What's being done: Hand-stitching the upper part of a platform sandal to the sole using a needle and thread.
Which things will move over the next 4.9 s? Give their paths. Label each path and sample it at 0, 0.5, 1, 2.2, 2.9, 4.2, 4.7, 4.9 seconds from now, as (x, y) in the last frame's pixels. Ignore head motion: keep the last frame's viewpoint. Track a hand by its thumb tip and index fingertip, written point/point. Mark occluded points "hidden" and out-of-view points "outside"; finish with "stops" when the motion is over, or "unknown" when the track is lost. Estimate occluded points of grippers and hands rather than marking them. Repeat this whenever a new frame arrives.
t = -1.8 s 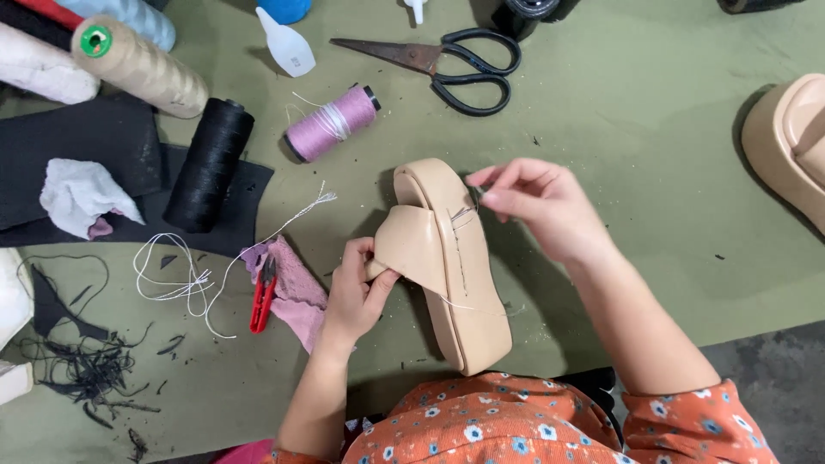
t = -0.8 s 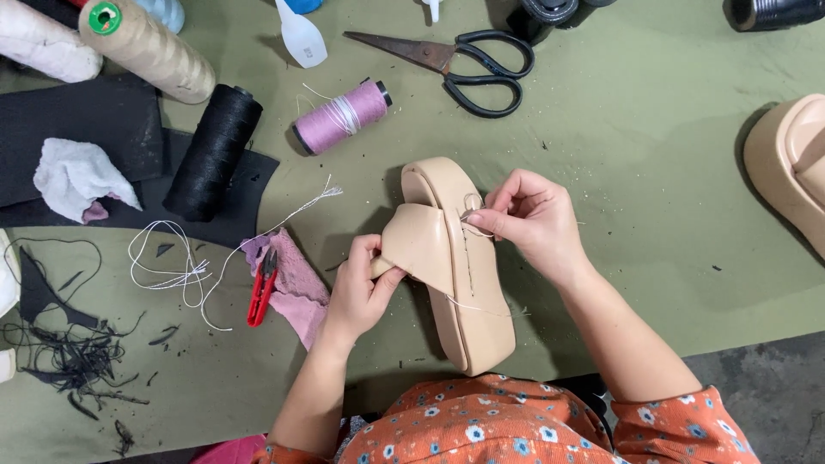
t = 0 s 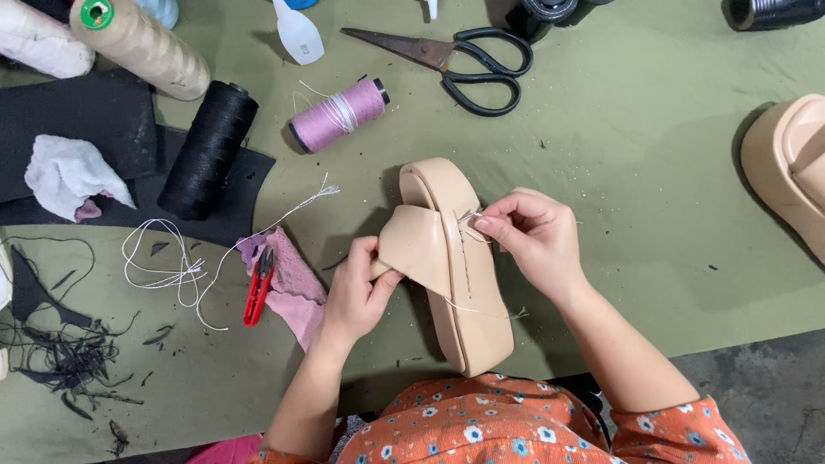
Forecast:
beige platform sandal: (451, 266) (480, 295) (498, 290) stops
wooden-handled stitching awl: (380, 268) (414, 303) (450, 299) stops
white stitching thread: (473, 223) (516, 265) (569, 244) (549, 261) (546, 253) (551, 233) (542, 246) (542, 242)
left hand: (398, 269)/(384, 252) (427, 307)/(406, 310) (457, 303)/(433, 305) stops
right hand: (478, 220)/(482, 218) (526, 254)/(545, 285) (619, 256)/(626, 278) (559, 265)/(543, 261) (566, 242)/(557, 253) (559, 239)/(565, 248) (543, 253)/(551, 260) (542, 251)/(554, 259)

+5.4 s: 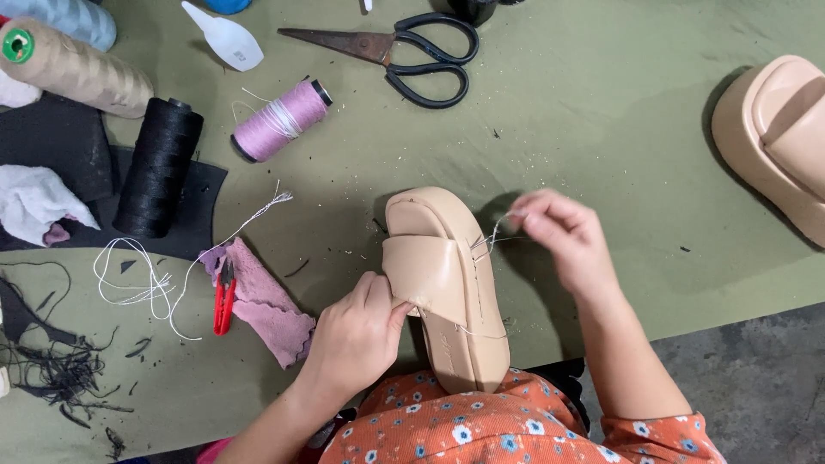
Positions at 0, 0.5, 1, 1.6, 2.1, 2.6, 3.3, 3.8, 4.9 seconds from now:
white stitching thread: (499, 224) (491, 258) (521, 243) (486, 242) (483, 246) (492, 246) (491, 241) stops
left hand: (408, 303)/(382, 310) (406, 303)/(381, 310) (407, 304)/(382, 309) (409, 304)/(384, 310) (411, 303)/(383, 311) (412, 303)/(385, 309) (412, 303)/(386, 312) (410, 305)/(385, 311) (430, 299)/(405, 321)
right hand: (524, 218)/(518, 226) (505, 257)/(478, 221) (564, 195)/(561, 207) (494, 227)/(488, 222) (489, 242)/(485, 229) (494, 247)/(506, 228) (491, 253)/(506, 216) (514, 244)/(517, 238) (466, 308)/(511, 294)

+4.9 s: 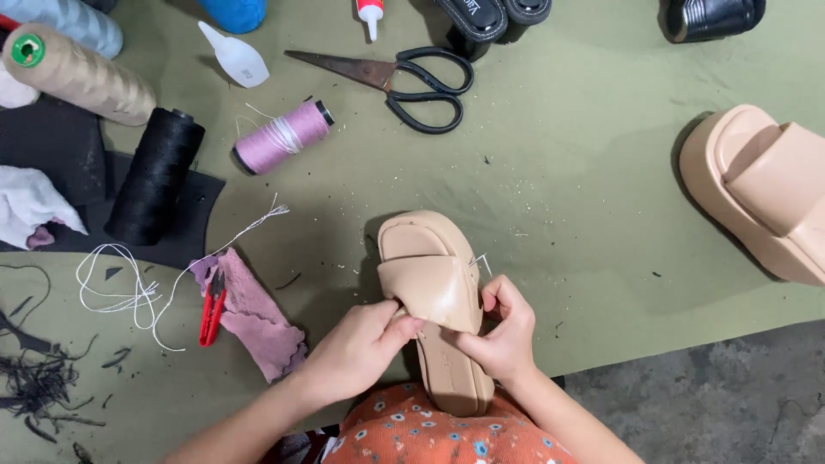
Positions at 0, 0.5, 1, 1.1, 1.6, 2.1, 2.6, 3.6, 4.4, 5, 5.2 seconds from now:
beige platform sandal: (436, 309) (431, 330) (425, 338) (427, 338) (431, 329) (428, 335) (428, 337) (432, 325) (435, 330) (440, 330) (430, 331)
wooden-handled stitching awl: (401, 314) (413, 338) (399, 349) (405, 352) (402, 326) (407, 336) (411, 343) (405, 350) (411, 357) (413, 353) (402, 353)
white stitching thread: (483, 263) (470, 278) (456, 285) (460, 288) (465, 280) (452, 286) (455, 292) (458, 277) (462, 285) (468, 285) (456, 285)
left hand: (418, 317)/(393, 337) (419, 342)/(386, 346) (408, 365)/(375, 371) (412, 367)/(379, 370) (415, 329)/(388, 364) (420, 340)/(384, 348) (405, 347)/(384, 342) (422, 315)/(416, 345) (422, 365)/(402, 366) (423, 361)/(407, 386) (409, 362)/(387, 380)
right hand: (452, 326)/(495, 314) (452, 331)/(493, 324) (445, 340)/(487, 330) (449, 340)/(490, 331) (455, 325)/(470, 292) (457, 323)/(451, 296) (458, 329)/(453, 300) (450, 314)/(452, 287) (473, 333)/(461, 294) (475, 329)/(462, 293) (460, 319)/(452, 289)

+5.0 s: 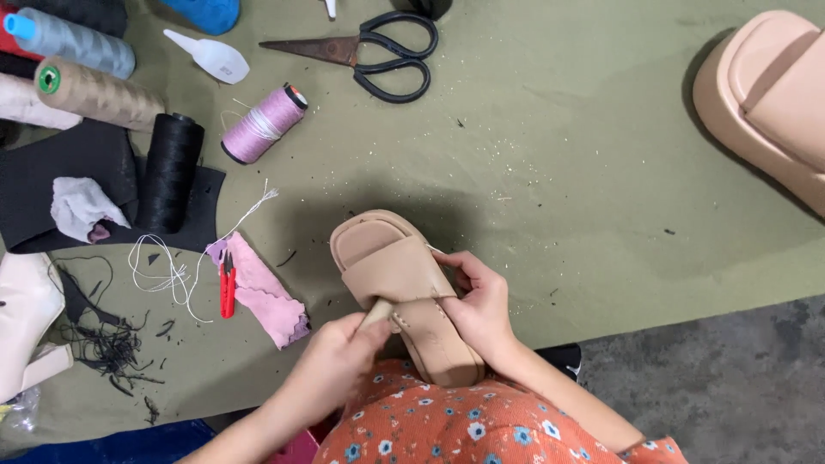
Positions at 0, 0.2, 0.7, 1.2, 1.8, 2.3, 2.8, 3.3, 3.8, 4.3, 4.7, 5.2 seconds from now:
beige platform sandal: (407, 295) (399, 296) (396, 218) (386, 145) (423, 102) (409, 116) (413, 104) (422, 101) (423, 94) (420, 98) (416, 101) (422, 97)
wooden-handled stitching awl: (376, 316) (367, 316) (365, 210) (355, 167) (405, 122) (385, 147) hidden hidden hidden hidden hidden hidden
left hand: (384, 323)/(372, 347) (373, 325)/(354, 341) (357, 212)/(344, 225) (366, 177)/(342, 177) (415, 127)/(393, 140) (391, 130)/(388, 162) (382, 135)/(384, 120) (413, 116)/(420, 128) (410, 120)/(419, 116) (413, 116)/(422, 127) (405, 130)/(410, 139) (425, 118)/(424, 134)
right hand: (444, 294)/(430, 258) (430, 284)/(421, 255) (414, 182)/(415, 167) (410, 135)/(402, 113) (431, 97)/(433, 87) (433, 107)/(436, 81) (465, 95)/(453, 69) (449, 105)/(442, 75) (452, 94)/(440, 66) (437, 83)/(438, 63) stops

